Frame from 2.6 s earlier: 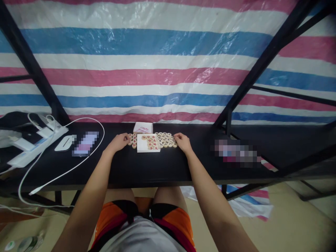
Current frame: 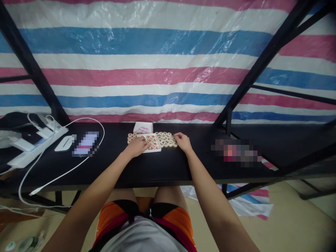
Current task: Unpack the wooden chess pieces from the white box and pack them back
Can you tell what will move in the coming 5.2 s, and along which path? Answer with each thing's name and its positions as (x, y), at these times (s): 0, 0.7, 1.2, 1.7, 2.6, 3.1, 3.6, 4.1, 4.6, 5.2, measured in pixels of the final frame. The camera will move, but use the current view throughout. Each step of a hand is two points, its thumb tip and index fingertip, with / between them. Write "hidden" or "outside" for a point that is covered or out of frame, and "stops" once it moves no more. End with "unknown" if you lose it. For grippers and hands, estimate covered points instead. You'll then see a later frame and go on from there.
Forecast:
round wooden chess piece with red character: (143, 139) (122, 136) (127, 146) stops
round wooden chess piece with red character: hidden hidden hidden hidden hidden hidden (146, 139) (123, 135) stops
left hand: (151, 145)/(148, 147) (123, 138)/(124, 138) (128, 147)/(126, 146) (135, 139)/(132, 142) (156, 151)/(155, 148) (155, 150)/(154, 148) (152, 145)/(152, 143) (121, 137)/(125, 136) (125, 138)/(128, 132) (151, 147)/(152, 143)

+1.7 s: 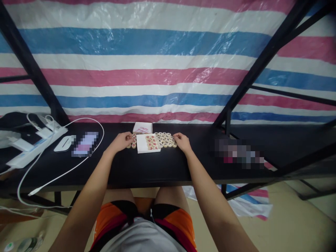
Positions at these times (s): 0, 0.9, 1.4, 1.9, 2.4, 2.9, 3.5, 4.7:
round wooden chess piece with red character: hidden hidden hidden (146, 140) (123, 136) stops
left hand: (134, 140)/(132, 142) (155, 151)/(155, 149) (154, 150)/(153, 149) (151, 145)/(152, 143) (120, 138)/(125, 136) (124, 139)/(128, 133) (151, 147)/(152, 143) (149, 143)/(149, 140)

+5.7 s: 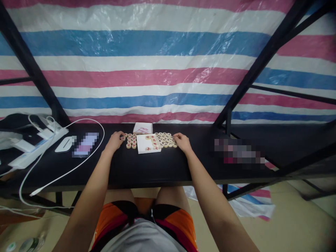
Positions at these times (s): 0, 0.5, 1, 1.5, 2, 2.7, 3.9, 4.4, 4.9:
round wooden chess piece with red character: (148, 148) (148, 148) (148, 148) (148, 148) (148, 149) (140, 139) (124, 142) stops
left hand: (122, 140)/(125, 136) (121, 140)/(125, 136) (123, 139)/(128, 135) (145, 145)/(146, 143) (151, 151)/(151, 150) (140, 139)/(141, 139) (154, 151)/(154, 146) stops

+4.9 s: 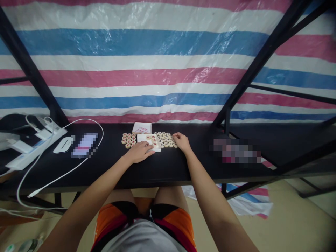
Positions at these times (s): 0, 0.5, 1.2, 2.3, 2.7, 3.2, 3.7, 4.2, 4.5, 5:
round wooden chess piece with red character: hidden (148, 144) (119, 140) (123, 146) stops
left hand: (154, 152)/(154, 149) (154, 150)/(153, 150) (118, 140)/(119, 141) (125, 140)/(124, 143) (128, 139)/(127, 142) (128, 140)/(125, 137) (126, 141)/(126, 138) (126, 140)/(125, 138) (125, 138)/(125, 139) (134, 151)/(133, 135)

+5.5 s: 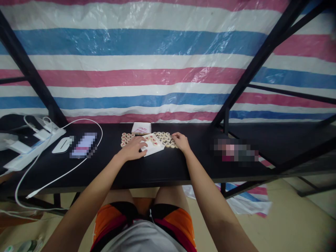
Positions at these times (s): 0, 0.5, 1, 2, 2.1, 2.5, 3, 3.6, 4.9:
round wooden chess piece with red character: hidden hidden hidden (147, 141) (144, 138) (115, 132) (118, 135) stops
left hand: (146, 150)/(147, 148) (151, 153)/(147, 153) (158, 157)/(158, 148) (151, 148)/(153, 145) (147, 143)/(149, 140) (119, 129)/(119, 133) (120, 135)/(121, 136) (120, 132)/(123, 135) (145, 147)/(146, 148)
right hand: (174, 136)/(172, 137) (174, 137)/(172, 137) (174, 137)/(172, 137) (174, 136)/(172, 137) (174, 136)/(172, 136) (174, 137)/(172, 137) (174, 137)/(172, 137) (174, 137)/(172, 137) (152, 146)/(150, 145)

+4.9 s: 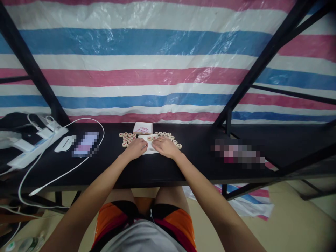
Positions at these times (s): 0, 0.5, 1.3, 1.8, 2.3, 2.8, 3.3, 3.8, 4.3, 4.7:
round wooden chess piece with red character: hidden hidden (145, 143) (117, 134) (118, 137) stops
left hand: (147, 147)/(147, 147) (149, 148)/(149, 144) (146, 147)/(148, 143) (118, 135)/(120, 131) (120, 138)/(120, 138) (121, 138)/(122, 136) (139, 140)/(140, 140) (141, 144)/(143, 144) (141, 144)/(143, 144) (145, 145)/(145, 144)

